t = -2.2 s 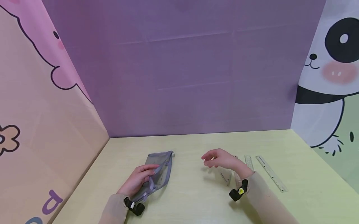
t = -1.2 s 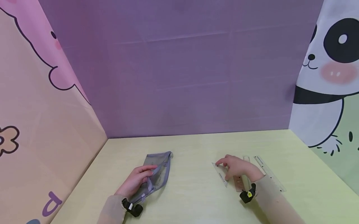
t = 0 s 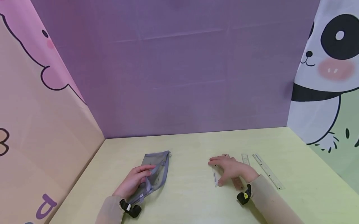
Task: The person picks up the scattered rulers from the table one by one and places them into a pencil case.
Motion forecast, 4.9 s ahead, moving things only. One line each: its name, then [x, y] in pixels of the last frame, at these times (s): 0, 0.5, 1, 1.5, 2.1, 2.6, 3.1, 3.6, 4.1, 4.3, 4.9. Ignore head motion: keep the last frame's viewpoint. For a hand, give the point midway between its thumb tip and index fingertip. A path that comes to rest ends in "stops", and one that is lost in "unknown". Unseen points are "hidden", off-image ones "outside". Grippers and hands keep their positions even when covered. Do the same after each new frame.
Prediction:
clear triangular set square: [217, 174] [217, 173] [216, 175] [215, 177] [215, 176] [215, 176] [215, 175] [212, 173] [211, 168] stops
right hand: [208, 172] [206, 172] [206, 174] [205, 175] [204, 174] [204, 172] [203, 171] [203, 165] [205, 157] stops

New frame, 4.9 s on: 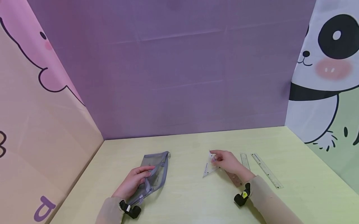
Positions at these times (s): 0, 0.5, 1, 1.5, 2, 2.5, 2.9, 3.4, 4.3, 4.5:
clear triangular set square: [211, 166] [212, 163] [213, 163] [213, 161] [214, 160] [215, 158] [216, 158] [213, 160] [204, 161] [202, 160]
right hand: [205, 156] [207, 156] [207, 154] [208, 152] [208, 151] [209, 150] [209, 150] [205, 152] [198, 153] [197, 152]

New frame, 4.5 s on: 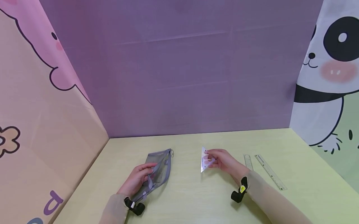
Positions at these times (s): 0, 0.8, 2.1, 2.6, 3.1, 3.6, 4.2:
clear triangular set square: [206, 160] [200, 158] [180, 162] [171, 165] [166, 166] [162, 167] hidden
right hand: [200, 152] [194, 150] [175, 155] [167, 159] [164, 160] stops

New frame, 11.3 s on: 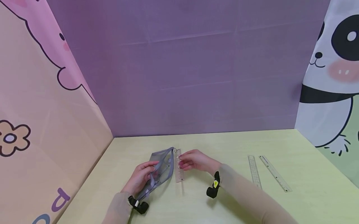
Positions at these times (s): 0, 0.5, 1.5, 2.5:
pink patterned ruler: [179, 166] [172, 166] [165, 166] hidden
right hand: [174, 158] [168, 159] [162, 160] [172, 159]

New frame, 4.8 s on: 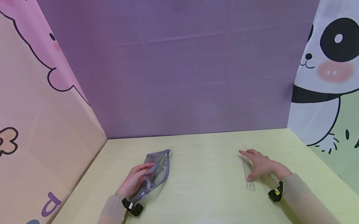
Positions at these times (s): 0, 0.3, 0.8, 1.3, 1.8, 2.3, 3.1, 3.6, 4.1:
clear straight ruler: [248, 172] [248, 171] [245, 171] [245, 172] [246, 171] [247, 170] [247, 166] [245, 166] [244, 167]
right hand: [236, 164] [235, 158] [234, 158] [235, 158] [236, 157] [236, 159] [236, 156] stops

